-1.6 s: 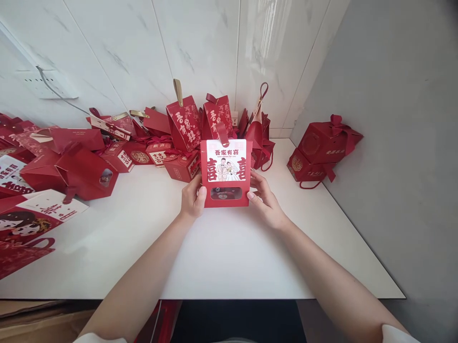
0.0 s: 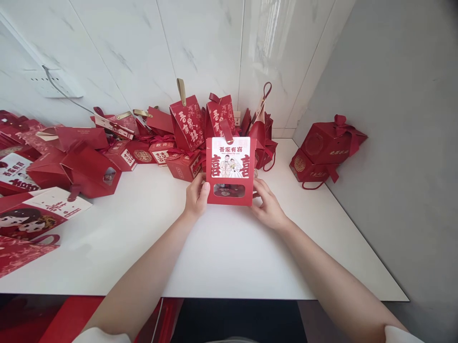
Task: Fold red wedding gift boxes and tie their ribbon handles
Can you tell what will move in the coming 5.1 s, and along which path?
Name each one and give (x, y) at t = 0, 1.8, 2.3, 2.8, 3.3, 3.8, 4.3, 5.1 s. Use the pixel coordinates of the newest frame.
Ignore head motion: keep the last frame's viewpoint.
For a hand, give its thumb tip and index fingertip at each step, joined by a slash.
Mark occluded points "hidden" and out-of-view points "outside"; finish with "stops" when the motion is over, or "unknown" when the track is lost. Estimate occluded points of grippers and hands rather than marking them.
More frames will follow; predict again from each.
red gift box with white couple panel and clear window: (230, 171) (230, 169) (231, 180) (233, 181) (200, 155) (200, 156) (242, 193) (240, 188)
left hand: (208, 183)/(214, 177) (211, 179)/(226, 178) (217, 181)/(226, 179) (226, 187)/(229, 178) (188, 168)/(212, 164) (194, 176)/(214, 173) (231, 211)/(231, 190) (227, 203)/(226, 184)
right hand: (248, 201)/(244, 179) (246, 195)/(242, 174) (254, 188)/(249, 172) (254, 188)/(249, 175) (262, 182)/(263, 168) (259, 184)/(259, 172) (282, 182)/(284, 165) (268, 172)/(260, 171)

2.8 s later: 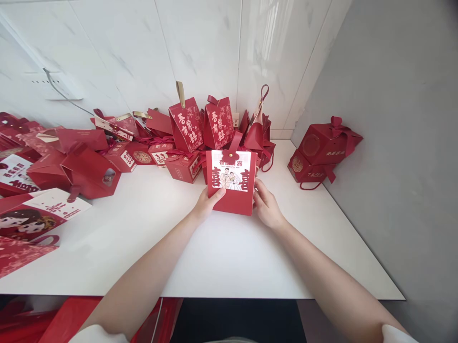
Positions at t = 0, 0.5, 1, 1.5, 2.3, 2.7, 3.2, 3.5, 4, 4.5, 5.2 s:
red gift box with white couple panel and clear window: (231, 182) (199, 156) (198, 157) (240, 193) (238, 188) (237, 189) (225, 184) (225, 184) (221, 187) (219, 196) (218, 197)
left hand: (224, 188)/(228, 179) (187, 169)/(211, 165) (193, 177)/(213, 174) (229, 212)/(230, 190) (225, 204)/(225, 185) (225, 204)/(225, 185) (215, 197)/(214, 176) (216, 198)/(215, 177) (225, 190)/(201, 163) (229, 200)/(206, 161) (231, 202)/(204, 163)
right hand: (252, 188)/(247, 175) (260, 183)/(261, 169) (257, 184)/(257, 173) (279, 182)/(280, 165) (265, 173)/(257, 172) (266, 174)/(257, 173) (250, 169)/(247, 164) (253, 168)/(249, 167) (248, 174)/(245, 172) (232, 196)/(229, 191) (230, 195)/(229, 194)

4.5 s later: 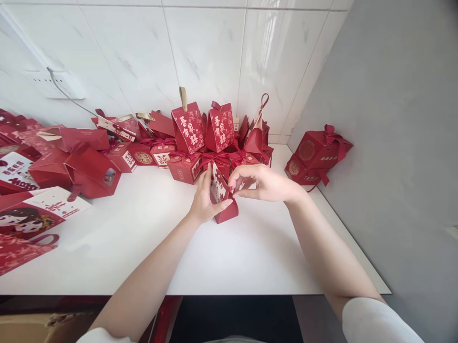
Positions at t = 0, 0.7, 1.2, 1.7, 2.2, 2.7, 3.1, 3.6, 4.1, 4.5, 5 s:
red gift box with white couple panel and clear window: (223, 195) (222, 196) (228, 207) (231, 208) (227, 200) (214, 187) (216, 187) (223, 185) (232, 183) stops
left hand: (232, 200)/(210, 163) (233, 202)/(209, 164) (236, 222)/(233, 174) (233, 221)/(239, 180) (221, 196)/(226, 178) (205, 177)/(201, 170) (205, 177)/(202, 171) (212, 182)/(218, 179) (215, 183)/(224, 181) (214, 184)/(222, 177) (213, 186)/(222, 176)
right hand: (236, 195)/(233, 191) (234, 194)/(234, 193) (232, 183)/(244, 177) (232, 170)/(242, 172) (236, 163)/(237, 173) (231, 171)/(225, 174) (232, 171)/(230, 180) (230, 198)/(232, 180) (246, 185)/(240, 179) (247, 188)/(243, 178) (247, 191)/(243, 180)

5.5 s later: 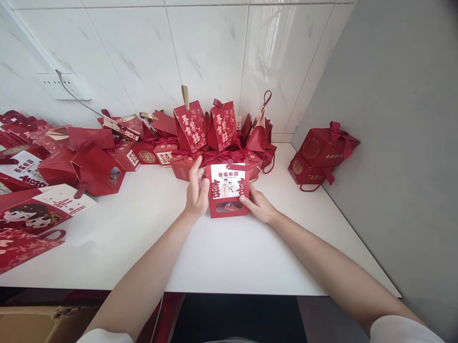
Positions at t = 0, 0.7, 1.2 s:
red gift box with white couple panel and clear window: (228, 190) (227, 191) (221, 184)
left hand: (208, 182)/(201, 160) (209, 181)/(208, 166) (211, 179)/(208, 162)
right hand: (240, 197)/(238, 182) (239, 198)/(236, 182) (237, 212)/(230, 190)

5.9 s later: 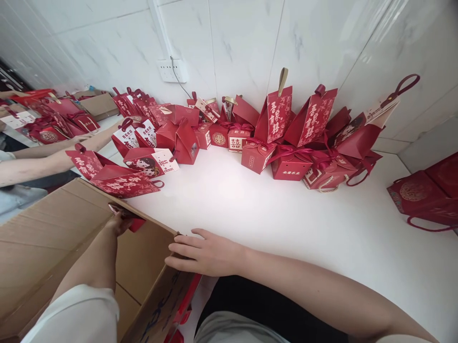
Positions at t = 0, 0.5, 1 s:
red gift box with cartoon bride and groom and loop handle: (364, 133) (364, 133) (394, 107)
right hand: (188, 261)/(170, 261) (225, 236)/(208, 233) (373, 99)/(382, 85)

